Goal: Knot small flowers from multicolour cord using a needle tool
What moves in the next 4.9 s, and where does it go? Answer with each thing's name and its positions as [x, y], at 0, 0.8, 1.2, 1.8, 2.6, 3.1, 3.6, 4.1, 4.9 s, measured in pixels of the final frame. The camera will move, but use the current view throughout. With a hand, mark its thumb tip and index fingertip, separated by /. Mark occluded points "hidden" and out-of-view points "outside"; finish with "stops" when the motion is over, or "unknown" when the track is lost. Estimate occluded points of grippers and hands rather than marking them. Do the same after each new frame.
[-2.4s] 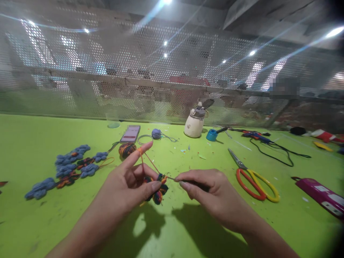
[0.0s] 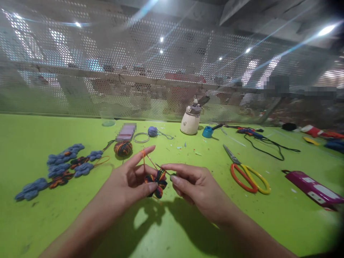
multicolour cord flower: [157, 185] [156, 182] [156, 185] [157, 185] [157, 186] [162, 177] [158, 184] [155, 185] [156, 187]
left hand: [161, 181]/[154, 147] [161, 177]/[154, 149] [161, 177]/[155, 150] [164, 178]/[156, 151] [164, 180]/[157, 152] [161, 179]/[169, 157] [162, 181]/[163, 162] [158, 179]/[162, 163] [158, 177]/[164, 164]
right hand: [171, 179]/[160, 167] [171, 179]/[160, 169] [170, 180]/[160, 171] [169, 178]/[160, 165] [170, 180]/[159, 166] [166, 176]/[159, 165] [169, 177]/[161, 167] [176, 182]/[163, 176] [180, 183]/[164, 180]

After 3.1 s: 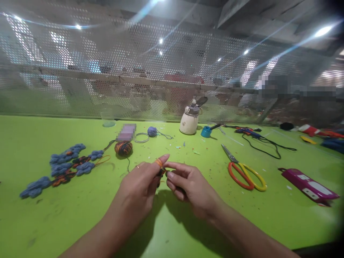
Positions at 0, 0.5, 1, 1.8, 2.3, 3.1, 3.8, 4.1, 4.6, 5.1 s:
multicolour cord flower: [161, 174] [157, 180] [155, 181] [156, 183] [158, 183] [156, 181] [156, 181] [160, 183] [163, 187] [163, 186]
green-handled crochet hook: [167, 172] [170, 169] [170, 173] [175, 176] [176, 174] [176, 175] [175, 173] [174, 173] stops
left hand: [161, 176]/[168, 155] [161, 177]/[162, 160] [157, 175]/[162, 161] [157, 174]/[163, 162] [159, 174]/[163, 162] [156, 172]/[161, 161] [155, 173]/[160, 161] [162, 177]/[163, 158] [164, 187]/[162, 156] [164, 187]/[162, 155]
right hand: [165, 173]/[158, 163] [167, 173]/[160, 164] [174, 178]/[162, 173] [178, 179]/[163, 176] [179, 178]/[163, 173] [179, 178]/[163, 173] [178, 178]/[163, 172] [176, 177]/[163, 171] [173, 179]/[161, 172] [171, 178]/[160, 172]

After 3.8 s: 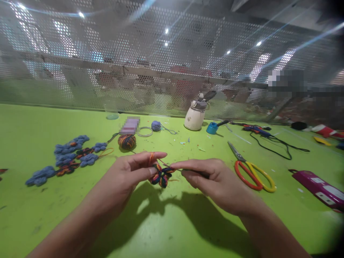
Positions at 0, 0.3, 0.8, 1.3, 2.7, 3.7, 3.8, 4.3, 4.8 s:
multicolour cord flower: [161, 176] [166, 179] [168, 183] [168, 182] [166, 180] [167, 181] [166, 182] [163, 184] [163, 182]
green-handled crochet hook: [181, 170] [180, 169] [179, 170] [177, 170] [178, 169] [183, 171] [184, 172] [187, 178] [185, 179]
left hand: [160, 169]/[165, 156] [168, 173]/[168, 153] [170, 183]/[167, 151] [169, 184]/[167, 150] [168, 180]/[165, 152] [168, 179]/[170, 158] [168, 178]/[170, 159] [166, 178]/[170, 163] [165, 176]/[170, 161]
right hand: [184, 174]/[169, 168] [182, 174]/[168, 167] [179, 175]/[165, 168] [177, 175]/[165, 167] [177, 174]/[165, 165] [185, 177]/[170, 171] [187, 177]/[170, 173] [192, 181]/[170, 177] [193, 184]/[167, 176]

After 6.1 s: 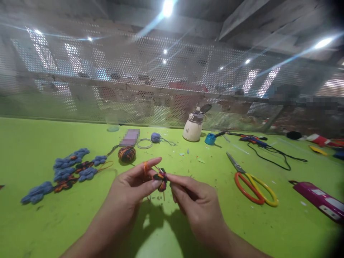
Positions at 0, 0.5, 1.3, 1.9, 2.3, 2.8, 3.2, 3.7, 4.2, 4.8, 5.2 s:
multicolour cord flower: [161, 180] [155, 184] [161, 188] [162, 193] [165, 194] [162, 194] [164, 192] [164, 192] [161, 192] [160, 191] [162, 194]
green-handled crochet hook: [172, 183] [183, 185] [180, 184] stops
left hand: [163, 179]/[159, 159] [155, 180]/[154, 167] [161, 180]/[162, 155] [166, 188]/[163, 158] [167, 191]/[167, 162] [165, 181]/[166, 165] [167, 190]/[167, 162] [167, 190]/[167, 163] [165, 177]/[167, 167] [160, 165]/[167, 168] [169, 186]/[168, 171]
right hand: [172, 187]/[163, 178] [190, 193]/[165, 178] [179, 191]/[165, 177] [179, 192]/[163, 183] [177, 190]/[165, 181] [177, 191]/[165, 179] [176, 189]/[164, 178] [177, 190]/[165, 182] stops

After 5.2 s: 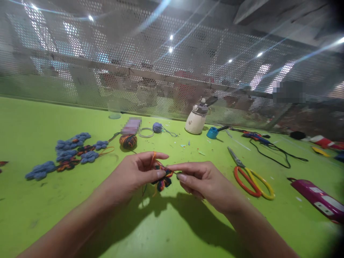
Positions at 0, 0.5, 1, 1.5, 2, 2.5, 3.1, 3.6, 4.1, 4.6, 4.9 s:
multicolour cord flower: [162, 179] [163, 180] [165, 179] [168, 175] [168, 172] [164, 175] [162, 179] [164, 179] [161, 163] [159, 166] [158, 167]
green-handled crochet hook: [179, 173] [182, 175] [172, 171] [180, 167] [184, 165] [184, 170] [181, 177] [172, 177] [173, 169] [171, 165] [188, 169]
left hand: [170, 172]/[170, 158] [171, 176]/[166, 148] [174, 173]/[166, 148] [172, 175]/[151, 132] [168, 171]/[151, 135] [165, 169]/[152, 136] [167, 170]/[156, 139] [170, 172]/[158, 140] [165, 167]/[142, 126] [166, 165]/[140, 126] [162, 162]/[142, 126]
right hand: [178, 177]/[165, 169] [187, 179]/[166, 170] [187, 181]/[165, 167] [179, 172]/[168, 160] [185, 170]/[173, 159] [188, 178]/[173, 169] [195, 181]/[172, 174] [202, 190]/[171, 178] [170, 172]/[162, 163] [186, 177]/[168, 162] [193, 180]/[168, 165]

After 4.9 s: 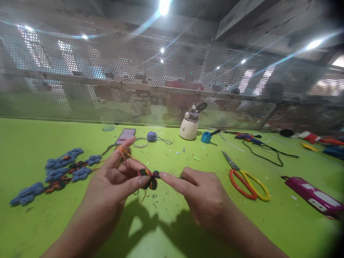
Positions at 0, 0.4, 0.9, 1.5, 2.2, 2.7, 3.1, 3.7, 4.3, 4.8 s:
multicolour cord flower: [149, 179] [150, 183] [155, 187] [154, 187] [157, 189] [154, 192] [153, 191] [151, 194] stops
green-handled crochet hook: [180, 178] [168, 187] [173, 180] [169, 184] [171, 180] [170, 182] [170, 182] [177, 182] [183, 185] [178, 187]
left hand: [152, 175]/[133, 139] [153, 176]/[150, 152] [159, 183]/[162, 164] [155, 186]/[167, 166] [159, 185]/[160, 164] [159, 187]/[162, 168] [159, 182]/[161, 168] [158, 183]/[159, 168] [157, 186]/[159, 173] [157, 186]/[159, 174]
right hand: [185, 190]/[160, 176] [177, 192]/[156, 188] [175, 186]/[161, 178] [166, 188]/[157, 183] [169, 184]/[163, 173] [170, 188]/[157, 179] [169, 187]/[158, 174] [176, 186]/[169, 187] [181, 187]/[170, 187] [177, 191]/[169, 191]

